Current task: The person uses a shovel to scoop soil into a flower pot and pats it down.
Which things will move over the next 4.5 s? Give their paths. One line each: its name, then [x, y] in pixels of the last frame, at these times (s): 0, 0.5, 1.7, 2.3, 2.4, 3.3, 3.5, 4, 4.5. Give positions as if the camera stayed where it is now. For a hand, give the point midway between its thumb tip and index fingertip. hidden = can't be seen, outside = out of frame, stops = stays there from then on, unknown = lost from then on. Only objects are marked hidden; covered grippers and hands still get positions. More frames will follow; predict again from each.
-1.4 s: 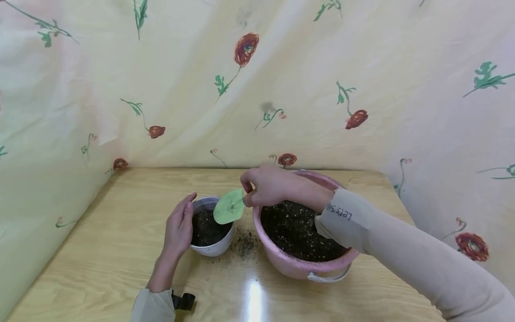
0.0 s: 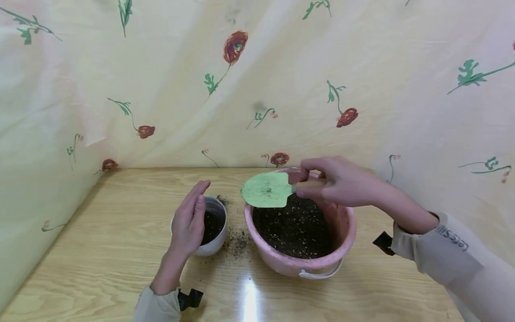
green garden shovel with wooden handle: [278, 190] [299, 190] [315, 198] [307, 199] [305, 199] [287, 216] [287, 217] [286, 221] [288, 212]
left hand: [214, 189] [239, 188] [261, 188] stops
right hand: [309, 191] [329, 193] [340, 201] [330, 200] [328, 200] [310, 212] [311, 218] [309, 219] [312, 212]

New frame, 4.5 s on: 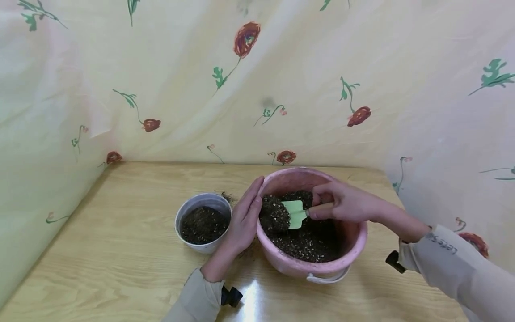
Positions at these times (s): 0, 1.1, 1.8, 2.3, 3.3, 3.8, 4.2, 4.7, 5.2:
green garden shovel with wooden handle: [298, 214] [310, 210] [309, 205] [297, 195] [266, 187] [242, 193] [230, 199] [227, 202] [227, 208]
left hand: [270, 187] [270, 188] [266, 187] [251, 182] [215, 181] [196, 185] [185, 190] [191, 199] [194, 202]
right hand: [324, 214] [339, 214] [339, 211] [326, 200] [297, 189] [271, 193] [256, 199] [251, 201] [251, 205]

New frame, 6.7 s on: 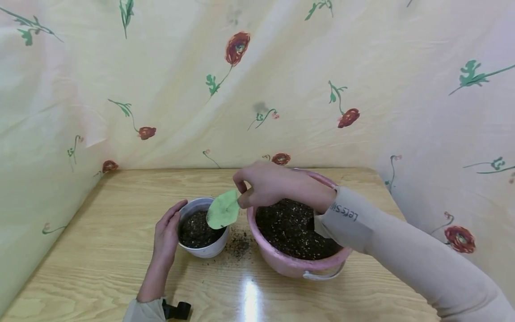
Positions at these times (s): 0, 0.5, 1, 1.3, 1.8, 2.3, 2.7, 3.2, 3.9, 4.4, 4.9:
green garden shovel with wooden handle: [228, 207] [243, 200] [278, 198] [294, 199] [315, 211] [324, 228] [317, 230] [300, 235] [292, 227] [293, 223] [303, 216]
left hand: [189, 205] [187, 196] [207, 195] [229, 197] [256, 198] [263, 200] stops
right hand: [252, 201] [271, 197] [306, 196] [326, 201] [342, 209] [351, 223] [345, 222] [323, 231] [314, 226] [315, 222] [327, 216]

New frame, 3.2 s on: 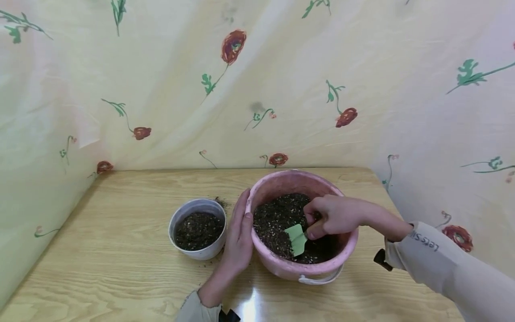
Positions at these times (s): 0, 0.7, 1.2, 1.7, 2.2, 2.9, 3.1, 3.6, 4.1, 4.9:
green garden shovel with wooden handle: [298, 237] [290, 229] [291, 224] [301, 217] [306, 213] [310, 197] [310, 192] [307, 183] [296, 182] [249, 184]
left hand: [257, 200] [258, 201] [258, 200] [257, 201] [258, 200] [254, 199] [254, 200] [247, 198] [238, 197] [198, 194]
right hand: [321, 232] [312, 227] [313, 223] [325, 217] [328, 213] [338, 199] [340, 195] [340, 185] [326, 184] [276, 181]

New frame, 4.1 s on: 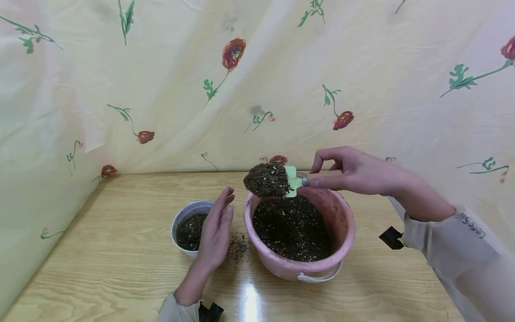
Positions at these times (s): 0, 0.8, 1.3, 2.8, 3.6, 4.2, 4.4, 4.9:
green garden shovel with wooden handle: [293, 182] [248, 184] [229, 191] [219, 205] [230, 194] [265, 182] [281, 181] [308, 192]
left hand: [238, 197] [200, 195] [183, 197] [188, 209] [187, 208] [190, 198] [198, 195] [229, 190]
right hand: [322, 183] [274, 181] [252, 190] [239, 200] [252, 189] [291, 188] [308, 187] [337, 199]

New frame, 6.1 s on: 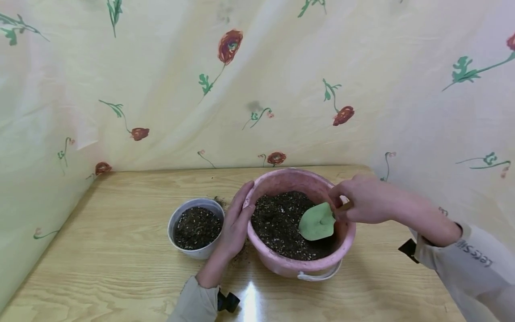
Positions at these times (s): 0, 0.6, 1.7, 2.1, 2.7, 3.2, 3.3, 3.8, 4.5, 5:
green garden shovel with wooden handle: [323, 219] [299, 223] [290, 221] [287, 222] [291, 226] [290, 224] [290, 224] [301, 215] [321, 196] [315, 200]
right hand: [348, 215] [321, 218] [312, 217] [307, 217] [312, 222] [310, 220] [310, 221] [322, 215] [347, 199] [343, 203]

